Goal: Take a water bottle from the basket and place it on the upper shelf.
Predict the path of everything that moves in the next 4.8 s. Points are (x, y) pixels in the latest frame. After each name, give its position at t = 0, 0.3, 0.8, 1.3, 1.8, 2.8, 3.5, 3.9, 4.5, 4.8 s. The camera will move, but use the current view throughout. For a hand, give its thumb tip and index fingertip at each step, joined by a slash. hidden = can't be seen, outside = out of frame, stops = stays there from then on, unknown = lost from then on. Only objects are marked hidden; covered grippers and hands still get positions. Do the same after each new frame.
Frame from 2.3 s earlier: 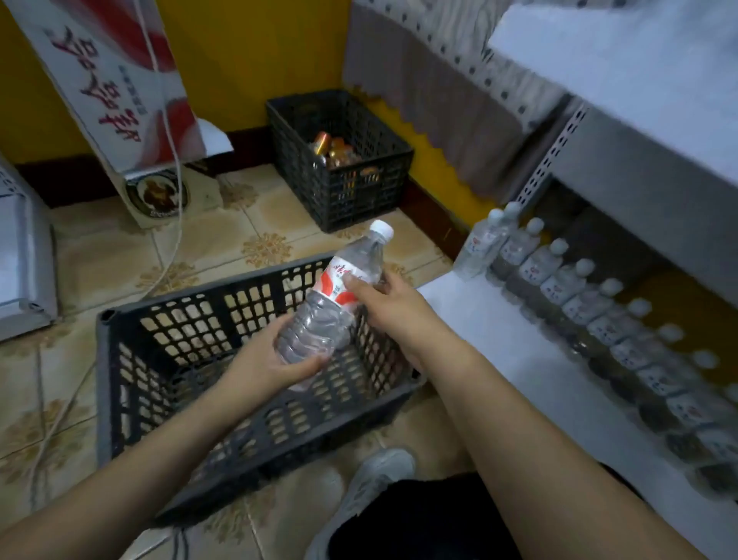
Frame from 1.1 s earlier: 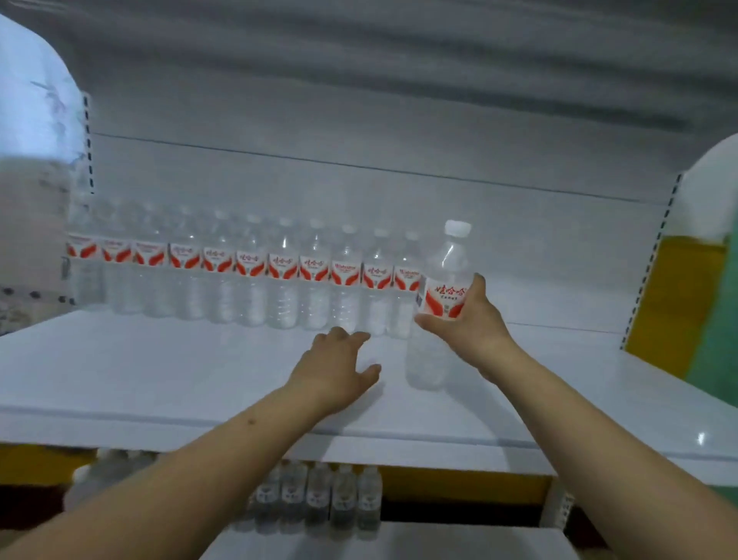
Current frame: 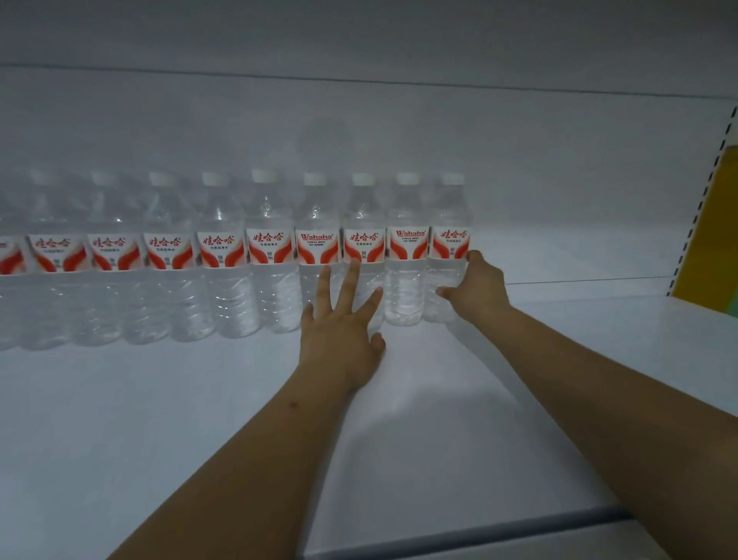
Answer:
clear water bottle with red and white label: (447, 251) (446, 253) (442, 272) stops
left hand: (385, 328)/(379, 278) (385, 334)/(377, 280) (291, 353)/(278, 302) unknown
right hand: (438, 289)/(459, 265) (431, 300)/(450, 278) (315, 230)/(356, 217) unknown

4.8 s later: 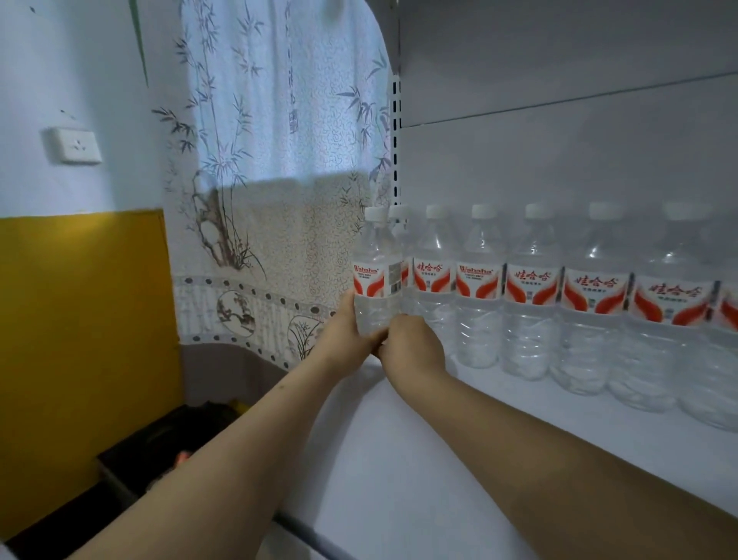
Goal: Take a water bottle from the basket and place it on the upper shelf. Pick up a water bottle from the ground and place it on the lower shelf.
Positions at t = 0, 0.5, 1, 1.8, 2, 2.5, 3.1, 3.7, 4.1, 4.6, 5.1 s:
left hand: (398, 330)/(375, 296) (380, 362)/(354, 319) outside unknown
right hand: (379, 340)/(384, 343) (406, 309)/(432, 307) outside/(252, 463) unknown

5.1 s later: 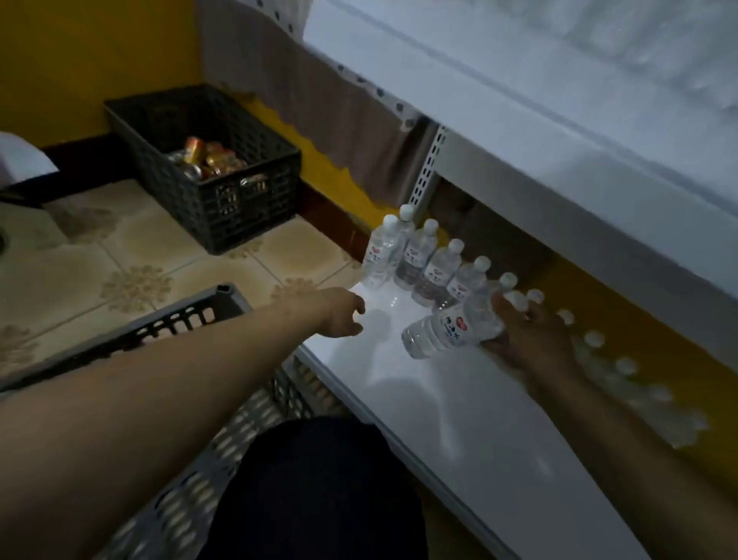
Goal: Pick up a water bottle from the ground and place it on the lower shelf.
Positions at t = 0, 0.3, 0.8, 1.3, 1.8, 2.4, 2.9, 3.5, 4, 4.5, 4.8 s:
clear water bottle with white heart-logo label: (461, 324) (407, 277) (399, 263) (405, 267) stops
clear water bottle with red and white label: outside outside outside outside outside outside outside outside hidden outside (592, 398)
left hand: (367, 324)/(365, 305) (330, 337)/(331, 314) (364, 298)/(363, 277) (456, 317)/(453, 288) outside outside outside outside unknown
right hand: (490, 295)/(489, 297) (415, 249)/(421, 259) (406, 239)/(418, 238) (480, 252)/(500, 238) outside outside outside outside unknown

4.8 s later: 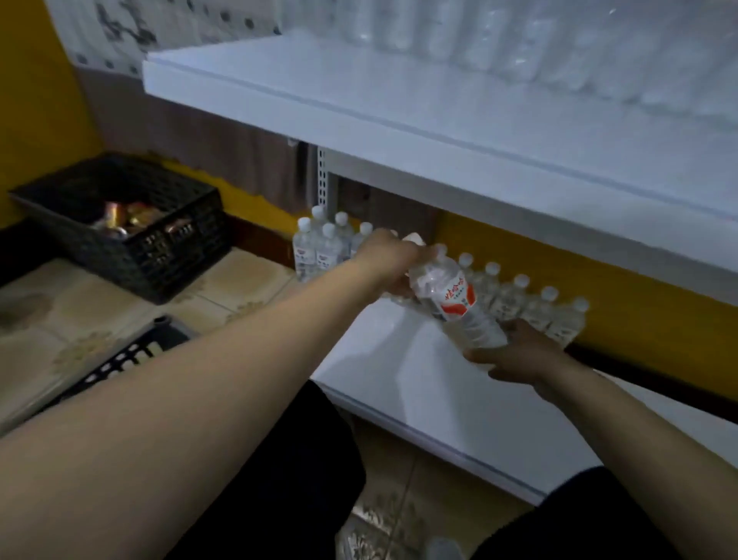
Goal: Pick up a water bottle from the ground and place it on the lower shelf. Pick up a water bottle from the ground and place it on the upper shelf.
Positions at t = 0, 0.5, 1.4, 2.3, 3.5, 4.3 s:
clear water bottle with red and white label: (453, 297) (370, 291) outside outside outside outside
left hand: (437, 254)/(412, 252) (338, 246)/(326, 242) outside (293, 13)/outside outside unknown
right hand: (461, 354)/(478, 331) (370, 343)/(377, 308) (438, 54)/outside (320, 24)/(352, 29) outside unknown

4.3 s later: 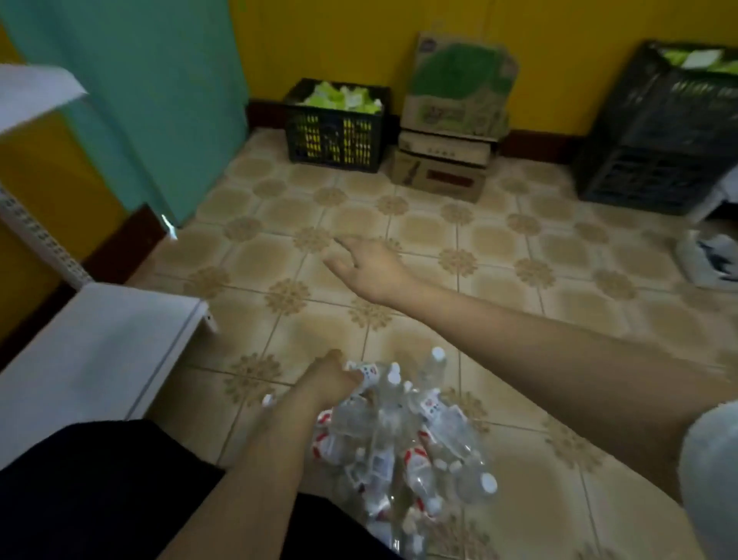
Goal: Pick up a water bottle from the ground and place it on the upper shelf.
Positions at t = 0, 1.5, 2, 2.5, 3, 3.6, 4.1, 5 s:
clear water bottle with white heart-logo label: hidden (357, 356) (312, 289) outside outside outside outside outside
left hand: (367, 372)/(346, 362) (351, 396)/(311, 361) (297, 341)/(269, 318) outside outside outside outside outside
right hand: (326, 259)/(338, 238) (388, 319)/(386, 316) (346, 229)/(335, 231) outside unknown

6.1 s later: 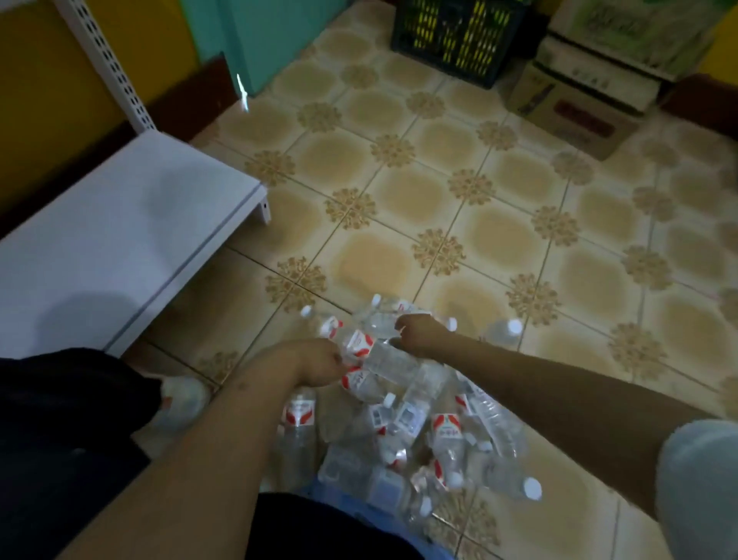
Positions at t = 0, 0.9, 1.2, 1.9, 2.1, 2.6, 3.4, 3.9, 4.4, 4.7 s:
clear water bottle with red and white label: (378, 356) (344, 338) (320, 334) outside outside hidden hidden hidden hidden hidden
left hand: (351, 362)/(342, 364) (332, 324)/(322, 339) (295, 285)/(297, 305) outside outside unknown
right hand: (391, 340)/(400, 329) (349, 378)/(355, 358) (343, 365)/(351, 336) (76, 303)/(55, 232) outside outside unknown

